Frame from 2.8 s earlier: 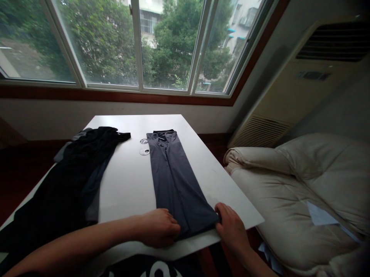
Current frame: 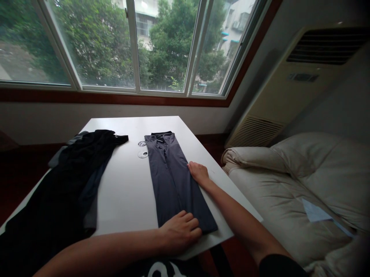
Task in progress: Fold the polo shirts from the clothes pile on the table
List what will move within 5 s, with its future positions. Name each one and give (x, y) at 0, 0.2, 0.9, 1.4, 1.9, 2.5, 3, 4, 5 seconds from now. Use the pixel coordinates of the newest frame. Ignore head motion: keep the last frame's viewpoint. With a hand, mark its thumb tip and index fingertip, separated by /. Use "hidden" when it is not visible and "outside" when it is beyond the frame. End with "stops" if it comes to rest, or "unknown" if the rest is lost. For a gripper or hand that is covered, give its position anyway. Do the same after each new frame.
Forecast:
left hand: (198, 239)/(194, 235) (198, 241)/(196, 233) (199, 257)/(203, 235) (197, 251)/(203, 235) (198, 246)/(197, 241) (199, 252)/(207, 239) (198, 252)/(202, 242) (203, 265)/(210, 229) (200, 252)/(211, 246)
right hand: (188, 164)/(191, 168) (187, 163)/(190, 166) (179, 172)/(179, 164) (186, 175)/(185, 165) (192, 185)/(187, 175) (201, 190)/(195, 184) (200, 190)/(192, 186) (182, 149)/(179, 150) (176, 143)/(174, 142)

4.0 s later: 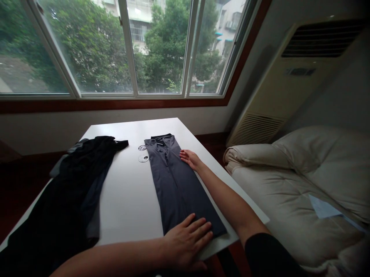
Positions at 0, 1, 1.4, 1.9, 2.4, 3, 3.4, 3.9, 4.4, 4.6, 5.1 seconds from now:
dark gray polo shirt: (176, 182) (175, 182) (177, 182) (173, 178) (172, 175) stops
left hand: (210, 274)/(216, 235) (206, 259)/(218, 252) (168, 180)/(174, 175) (159, 149)/(154, 144) (158, 146)/(156, 142) (158, 147)/(156, 144) (160, 149)/(156, 143) (158, 144)/(156, 140) (159, 159)/(157, 151) (159, 158)/(157, 150) (157, 154)/(154, 147)
right hand: (183, 152)/(180, 153) (176, 146)/(175, 145) (174, 149)/(171, 149) (178, 139)/(176, 137) (176, 137)/(175, 136) (171, 137)/(172, 135) (165, 143)/(165, 141) (161, 143)/(162, 139) (161, 146)/(162, 141) (160, 151)/(160, 145) (160, 151)/(160, 145)

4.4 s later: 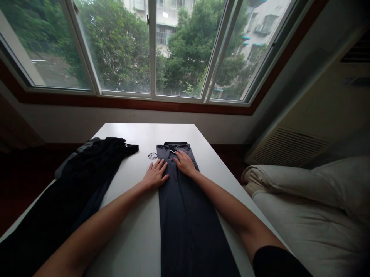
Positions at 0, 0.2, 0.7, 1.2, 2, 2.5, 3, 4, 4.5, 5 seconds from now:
dark gray polo shirt: (183, 195) (183, 196) (183, 196) (185, 205) (186, 225) (185, 222) (192, 260) outside (190, 255) (185, 230)
left hand: (169, 176)/(168, 164) (169, 174)/(168, 163) (168, 169)/(166, 160) (173, 260)/(184, 225) outside outside outside (185, 247)/(188, 253) (164, 198)/(173, 203) unknown
right hand: (174, 159)/(175, 153) (172, 166)/(172, 158) (172, 166)/(172, 157) (202, 213)/(196, 199) outside/(222, 276) outside outside (255, 246)/(240, 241) (207, 197)/(196, 203) (193, 183)/(190, 185)

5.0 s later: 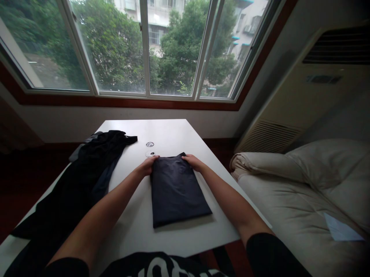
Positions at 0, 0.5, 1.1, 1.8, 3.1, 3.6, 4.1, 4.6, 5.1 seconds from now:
dark gray polo shirt: (176, 188) (176, 187) (174, 184) (174, 184) (176, 173) (166, 163) stops
right hand: (181, 157)/(180, 158) (182, 157)/(185, 158) (183, 156)/(185, 157) (176, 161)/(174, 157) (179, 161)/(178, 155) (173, 163)/(172, 156) (178, 163)/(179, 156) (183, 158)/(183, 154) (174, 165)/(173, 156)

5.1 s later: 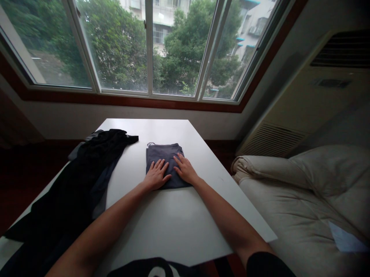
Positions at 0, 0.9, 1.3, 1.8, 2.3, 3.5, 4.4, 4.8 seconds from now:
dark gray polo shirt: (167, 165) (167, 165) (170, 168) (169, 168) (169, 167) (170, 171) (170, 175) (171, 178)
left hand: (171, 176)/(169, 164) (176, 184)/(176, 169) (178, 187)/(179, 173) (180, 195)/(187, 183) (180, 191)/(179, 190) (179, 197)/(179, 197) (179, 205)/(179, 203) (183, 206)/(182, 207)
right hand: (175, 167)/(174, 158) (179, 163)/(178, 156) (180, 164)/(178, 156) (183, 163)/(180, 156) (181, 164)/(178, 156) (176, 167)/(174, 158) stops

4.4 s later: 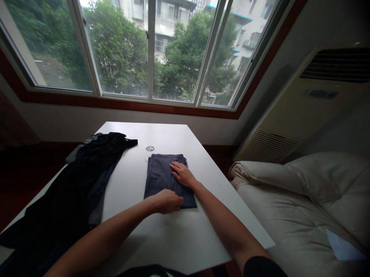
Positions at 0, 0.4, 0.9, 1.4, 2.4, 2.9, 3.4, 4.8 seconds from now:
dark gray polo shirt: (169, 179) (170, 182) (170, 184) (169, 184) (166, 179) (180, 164) (187, 159) (188, 143)
left hand: (178, 209)/(178, 208) (182, 211)/(181, 212) (168, 175)/(168, 175) (164, 173)/(163, 165) (148, 162)/(147, 158) (149, 164)/(149, 161) stops
right hand: (173, 172)/(170, 164) (173, 171)/(170, 162) (175, 169)/(176, 159) (179, 166)/(181, 158) (153, 189)/(156, 175) (171, 169)/(173, 161) (179, 169)/(182, 162) (183, 150)/(186, 145)

